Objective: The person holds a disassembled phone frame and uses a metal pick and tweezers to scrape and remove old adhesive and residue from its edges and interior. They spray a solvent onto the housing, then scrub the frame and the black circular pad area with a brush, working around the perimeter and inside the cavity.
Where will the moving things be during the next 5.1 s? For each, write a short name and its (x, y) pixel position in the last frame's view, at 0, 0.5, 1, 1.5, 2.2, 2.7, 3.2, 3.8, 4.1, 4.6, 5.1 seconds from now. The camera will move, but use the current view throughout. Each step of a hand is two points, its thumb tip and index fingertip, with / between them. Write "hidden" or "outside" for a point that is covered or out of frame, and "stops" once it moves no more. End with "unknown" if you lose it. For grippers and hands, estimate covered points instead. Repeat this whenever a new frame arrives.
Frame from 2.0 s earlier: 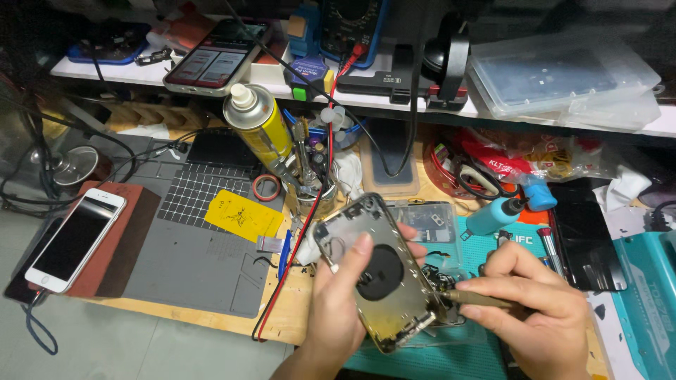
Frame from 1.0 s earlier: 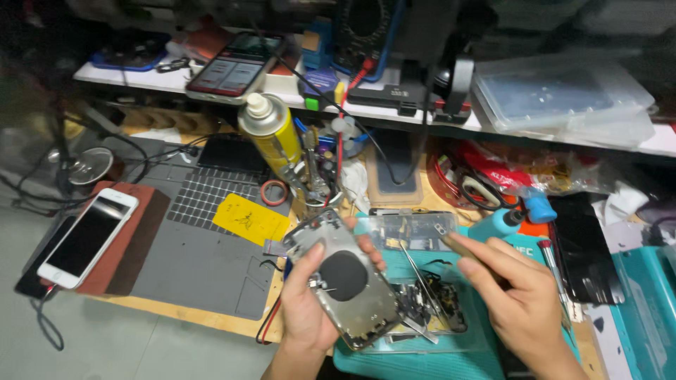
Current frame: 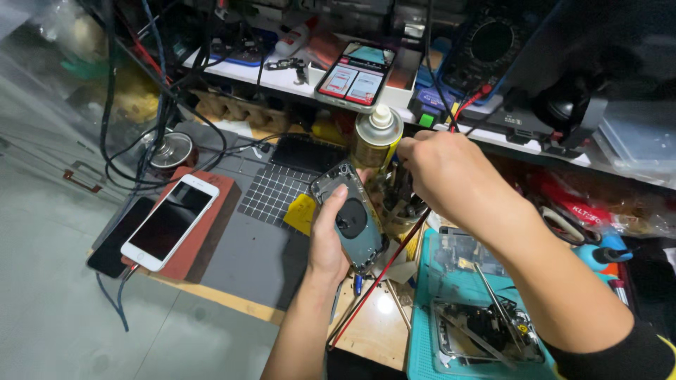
phone back housing with black circular pad: (352, 217) (352, 215) (340, 215) (337, 228) (471, 294) (517, 353) (506, 350) (501, 343) (504, 341) (495, 341) (493, 338)
brass precision screwdriver: hidden hidden hidden hidden (545, 284) (610, 349) (592, 334) (577, 322) (574, 317) (558, 313) (562, 309)
left hand: (339, 189)/(360, 173) (343, 184)/(361, 170) (329, 184)/(347, 170) (317, 198)/(345, 178) (437, 245)/(493, 228) (492, 258)/(580, 334) (492, 264)/(559, 336) (485, 257)/(553, 326) (486, 255)/(559, 323) (482, 259)/(546, 325) (479, 259)/(536, 307)
right hand: (413, 166)/(408, 160) (407, 185)/(411, 188) (401, 195)/(402, 186) (398, 167)/(417, 147) (598, 306)/(580, 291) (599, 352)/(601, 334) (583, 337)/(596, 317) (570, 327)/(579, 306) (571, 324)/(578, 302) (539, 312)/(558, 301) (550, 309)/(570, 302)

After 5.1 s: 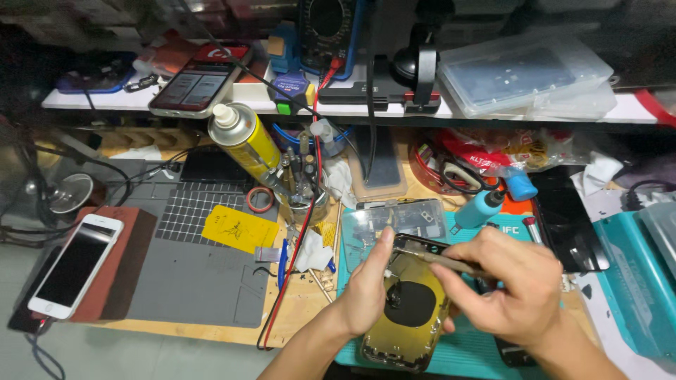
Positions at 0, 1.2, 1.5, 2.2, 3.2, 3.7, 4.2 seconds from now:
phone back housing with black circular pad: (408, 303) (411, 304) (408, 303) (397, 294) (339, 265) (347, 265) (382, 267)
brass precision screwdriver: (448, 263) (454, 267) (452, 268) (435, 257) (448, 233) (401, 232) hidden
left hand: (383, 231)/(445, 264) (384, 230)/(454, 273) (380, 228)/(451, 276) (367, 223)/(425, 241) (294, 211)/(358, 222) (302, 217)/(363, 223) (341, 223)/(389, 216)
right hand: (440, 266)/(452, 256) (438, 267)/(453, 253) (436, 269)/(448, 254) (422, 258)/(426, 240) (443, 240)/(446, 224) (405, 236)/(407, 229) (388, 268)/(388, 251)

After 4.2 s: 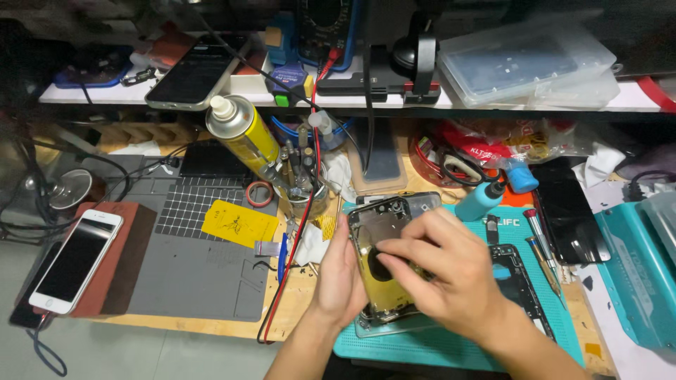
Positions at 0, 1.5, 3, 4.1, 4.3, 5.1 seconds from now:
left hand: (341, 216)/(389, 209) (353, 235)/(400, 232) (339, 227)/(386, 212) (343, 233)/(401, 231) (340, 231)/(396, 231) (347, 237)/(390, 226)
right hand: (388, 260)/(388, 243) (376, 252)/(379, 241) (374, 263)/(380, 244) (374, 261)/(374, 251) (374, 259)/(376, 246) (386, 247)/(396, 241)

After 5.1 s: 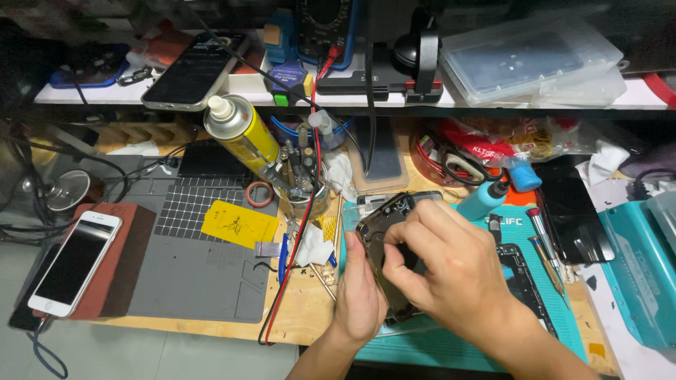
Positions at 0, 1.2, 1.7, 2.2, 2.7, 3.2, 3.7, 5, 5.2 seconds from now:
phone back housing with black circular pad: (389, 259) (395, 258) (396, 238) (395, 240) (391, 248) (396, 251) (396, 259) (396, 253) (401, 253)
left hand: (348, 238)/(392, 227) (357, 231)/(397, 229) (366, 220)/(405, 216) (367, 222)/(406, 213) (352, 216)/(397, 210) (354, 215)/(403, 204) (359, 220)/(405, 218) (354, 236)/(399, 244) (361, 239)/(402, 242)
right hand: (388, 249)/(398, 243) (390, 251)/(394, 238) (391, 234)/(395, 214) (388, 236)/(392, 217) (399, 230)/(404, 204) (383, 247)/(389, 234) (395, 232)/(404, 221) (385, 252)/(391, 245) (385, 256)/(394, 247)

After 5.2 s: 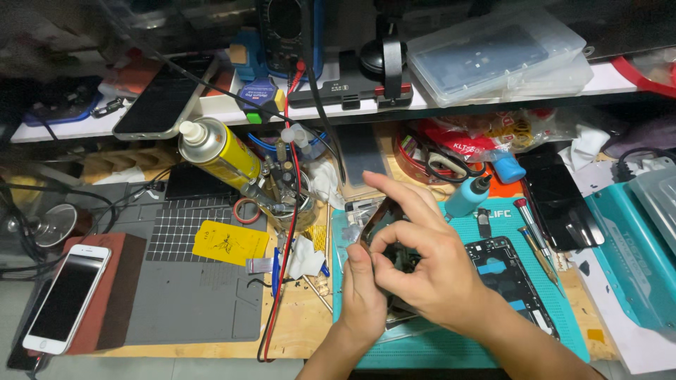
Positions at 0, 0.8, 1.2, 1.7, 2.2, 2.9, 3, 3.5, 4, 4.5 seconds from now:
phone back housing with black circular pad: (393, 256) (385, 278) (408, 259) (392, 233) (316, 254) (318, 284) (322, 280) (375, 253) (408, 280) (405, 251)
brass precision screwdriver: hidden hidden hidden hidden (393, 229) (403, 209) (414, 209) (451, 222) (457, 215) (469, 247)
left hand: (351, 247)/(394, 246) (350, 205)/(421, 235) (331, 186)/(400, 202) (394, 262)/(367, 192) (305, 272)/(306, 216) (296, 302)/(320, 241) (307, 304)/(316, 235) (390, 291)/(354, 237) (375, 244)/(444, 254) (363, 227)/(421, 216)
right hand: (372, 265)/(380, 255) (432, 207)/(430, 180) (453, 216)/(435, 207) (459, 219)/(434, 218) (398, 265)/(397, 258) (408, 218)/(411, 203) (416, 220)/(416, 206) (439, 233)/(440, 233) (448, 225)/(441, 221) (463, 258)/(456, 239)

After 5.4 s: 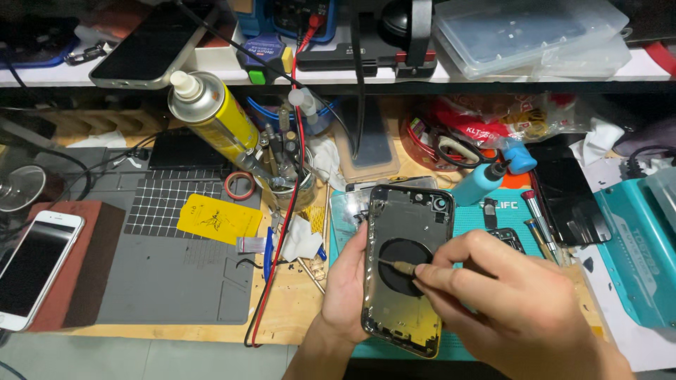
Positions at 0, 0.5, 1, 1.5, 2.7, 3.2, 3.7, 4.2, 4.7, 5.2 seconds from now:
phone back housing with black circular pad: (406, 267) (407, 272) (409, 271) (396, 252) (400, 250) (398, 247) (397, 249) (345, 231) (355, 237) (402, 264)
brass precision screwdriver: (416, 271) (414, 279) (415, 281) (416, 264) (427, 258) (426, 256) (427, 260) (438, 271) (438, 264) (440, 245)
left hand: (365, 223)/(417, 224) (366, 228)/(416, 228) (367, 227)/(419, 229) (351, 224)/(398, 216) (357, 222)/(401, 214) (356, 221)/(400, 210) (354, 224)/(399, 217) (321, 220)/(356, 224) (380, 268)/(377, 243) (408, 297)/(412, 256)
right hand: (425, 291)/(423, 273) (425, 296)/(420, 277) (425, 296)/(425, 281) (406, 274)/(406, 254) (419, 261)/(418, 251) (417, 261)/(418, 243) (419, 272)/(418, 253) (431, 281)/(428, 267) (431, 267)/(431, 258) (431, 244)/(446, 257)

